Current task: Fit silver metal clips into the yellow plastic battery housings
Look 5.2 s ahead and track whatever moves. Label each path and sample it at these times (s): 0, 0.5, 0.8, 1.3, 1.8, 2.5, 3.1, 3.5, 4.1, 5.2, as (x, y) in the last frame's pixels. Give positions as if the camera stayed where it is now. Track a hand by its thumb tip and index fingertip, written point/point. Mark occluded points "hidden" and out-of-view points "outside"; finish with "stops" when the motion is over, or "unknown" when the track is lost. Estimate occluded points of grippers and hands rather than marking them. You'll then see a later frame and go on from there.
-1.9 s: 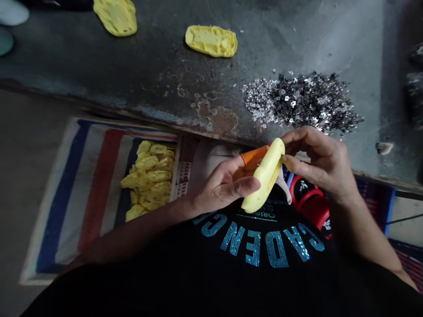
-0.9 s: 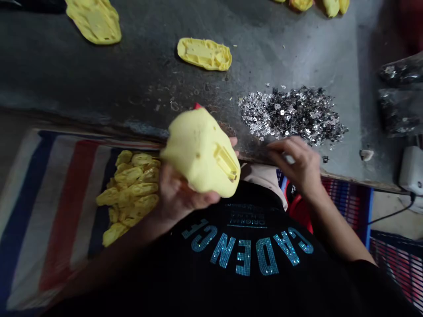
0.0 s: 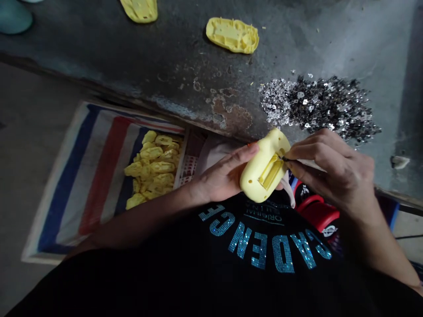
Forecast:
yellow plastic battery housing: (265, 166) (268, 170) (269, 168) (270, 170) (273, 166) (273, 176) (276, 177) (277, 172) (273, 167) (242, 141)
small silver metal clip: (284, 158) (282, 161) (284, 161) (284, 159) (284, 163) (292, 169) (288, 170) hidden hidden hidden
left hand: (261, 141)/(287, 150) (265, 147)/(290, 154) (264, 144)/(288, 152) (266, 147)/(288, 153) (269, 157)/(277, 146) (273, 156)/(286, 158) (281, 161)/(287, 158) (283, 167)/(281, 154) (270, 179)/(268, 171) (234, 135)/(245, 131)
right hand: (283, 164)/(282, 162) (287, 168)/(277, 169) (293, 165)/(281, 164) (292, 162)/(284, 163) (287, 167)/(286, 166) (297, 172)/(302, 175) (291, 172)/(292, 171) (284, 172)/(287, 146) (278, 166)/(290, 139) (283, 141)/(280, 145)

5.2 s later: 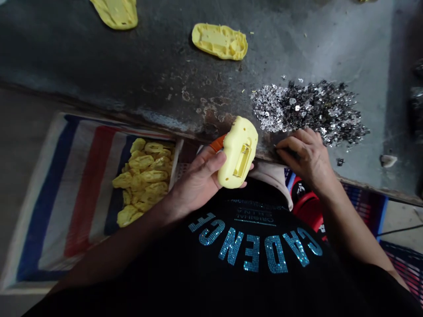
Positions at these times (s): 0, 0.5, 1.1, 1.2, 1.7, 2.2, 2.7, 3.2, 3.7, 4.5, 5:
yellow plastic battery housing: (238, 152) (244, 156) (250, 162) (254, 167) (264, 180) (267, 182) (266, 181) (264, 180) (268, 184) (192, 161) (99, 188)
small silver metal clip: hidden (280, 160) (276, 162) (284, 163) (278, 165) (277, 173) (275, 173) hidden hidden hidden hidden
left hand: (230, 149)/(240, 140) (237, 153)/(244, 145) (242, 157)/(251, 147) (246, 157)/(258, 150) (255, 166)/(278, 166) (259, 176)/(274, 154) (256, 168)/(279, 164) (254, 167)/(279, 167) (264, 181)/(273, 159) (182, 165)/(202, 161) (104, 182)/(115, 169)
right hand: (279, 147)/(276, 151) (281, 159)/(281, 161) (279, 162)/(278, 161) (283, 165)/(283, 166) (279, 168)/(276, 168) (282, 169)/(286, 177) (290, 173)/(284, 175) (281, 180)/(267, 171) (274, 176)/(271, 145) (198, 155)/(158, 117) (212, 59)/(210, 35)

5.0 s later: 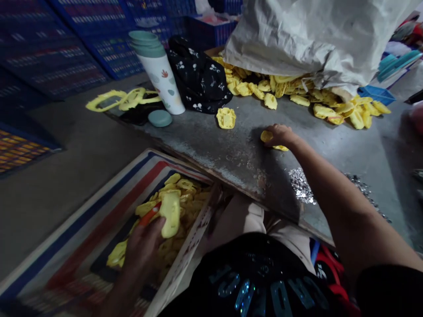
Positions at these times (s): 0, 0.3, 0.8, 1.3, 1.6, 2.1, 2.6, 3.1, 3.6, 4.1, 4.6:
yellow plastic battery housing: (170, 214) (243, 212) (301, 221) hidden hidden hidden hidden hidden hidden hidden hidden
yellow plastic battery housing: (272, 139) (296, 155) (351, 237) (338, 244) (328, 269) (314, 242) (316, 249) (318, 257) (313, 257) stops
small silver metal clip: (373, 245) (373, 245) (373, 245) (373, 245) (373, 245) (363, 240) (364, 237) (342, 243) (333, 236) (333, 241) (330, 238)
left hand: (178, 210)/(182, 200) (237, 226)/(234, 182) (285, 229)/(306, 212) (281, 251)/(279, 214) (304, 218)/(307, 244) (301, 215)/(310, 234) (313, 224)/(313, 229) (334, 236)/(339, 248) (328, 233)/(340, 251) (326, 232)/(336, 245) (320, 229)/(330, 243)
right hand: (265, 143)/(267, 132) (289, 165)/(287, 133) (366, 250)/(344, 203) (364, 263)/(338, 210) outside/(318, 236) (372, 248)/(362, 241) (370, 241)/(361, 237) (338, 247)/(342, 247) (334, 248)/(330, 245) (337, 246)/(336, 244) (336, 243)/(332, 239)

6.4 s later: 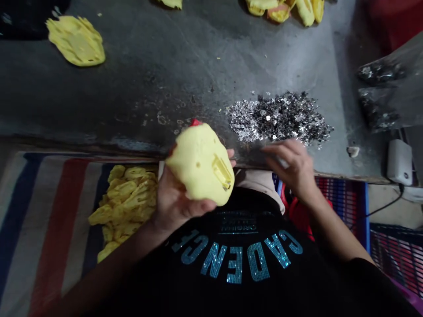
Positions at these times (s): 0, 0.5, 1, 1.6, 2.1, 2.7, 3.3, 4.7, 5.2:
yellow plastic battery housing: (238, 182) (229, 167) (232, 167) (241, 176) (246, 183) (252, 183) (261, 186) (215, 166) (221, 167)
small silver metal clip: hidden hidden hidden (264, 168) (256, 173) hidden hidden hidden hidden
right hand: (258, 160)/(255, 156) (290, 149)/(287, 149) (268, 147)/(267, 148) (266, 167)/(266, 168) (262, 177)/(256, 176) (258, 182)/(257, 157) (265, 183)/(276, 161) (270, 151)/(263, 149) (265, 151)/(263, 153)

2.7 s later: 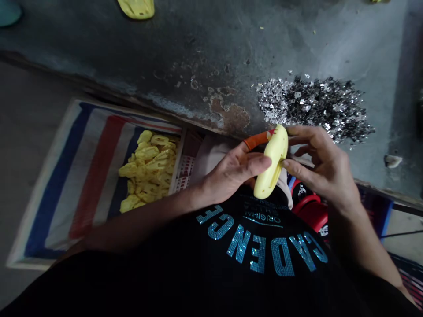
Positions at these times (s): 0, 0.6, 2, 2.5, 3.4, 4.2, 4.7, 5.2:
yellow plastic battery housing: (272, 163) (280, 170) (238, 138) (244, 140) (263, 165) (267, 171) (267, 168) (250, 165)
small silver metal clip: hidden hidden hidden hidden (292, 161) (278, 160) (279, 155) hidden
left hand: (274, 157)/(279, 137) (274, 185)/(272, 171) (228, 130)/(245, 126) (235, 133)/(252, 131) (258, 152)/(276, 142) (262, 161)/(278, 142) (261, 154)/(279, 143) (252, 171)/(259, 150)
right hand: (278, 164)/(284, 137) (284, 169)/(302, 147) (295, 139)/(287, 136) (289, 138)/(286, 140) (290, 161)/(293, 165) (278, 160)/(281, 164) (285, 164)/(278, 159) (259, 157)/(260, 132)

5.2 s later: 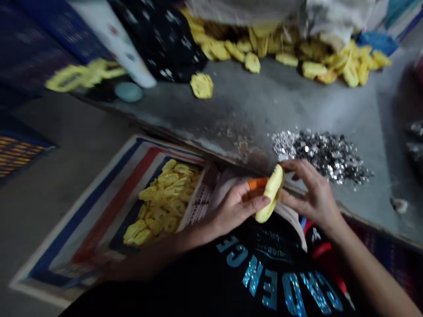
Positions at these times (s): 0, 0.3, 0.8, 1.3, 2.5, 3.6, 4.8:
yellow plastic battery housing: (270, 194) (239, 173) hidden hidden hidden hidden hidden
yellow plastic battery housing: (202, 85) (202, 85) (203, 89) (215, 168) (286, 196) (286, 206) (287, 205)
small silver metal clip: hidden hidden hidden hidden (343, 189) (304, 190) hidden
left hand: (273, 198)/(276, 183) (235, 177)/(241, 179) unknown
right hand: (276, 188)/(277, 169) (245, 168)/(242, 147) (200, 99)/(202, 89) (227, 171)/(228, 170) (345, 191)/(344, 191) (307, 199)/(301, 192) (300, 196)/(301, 188)

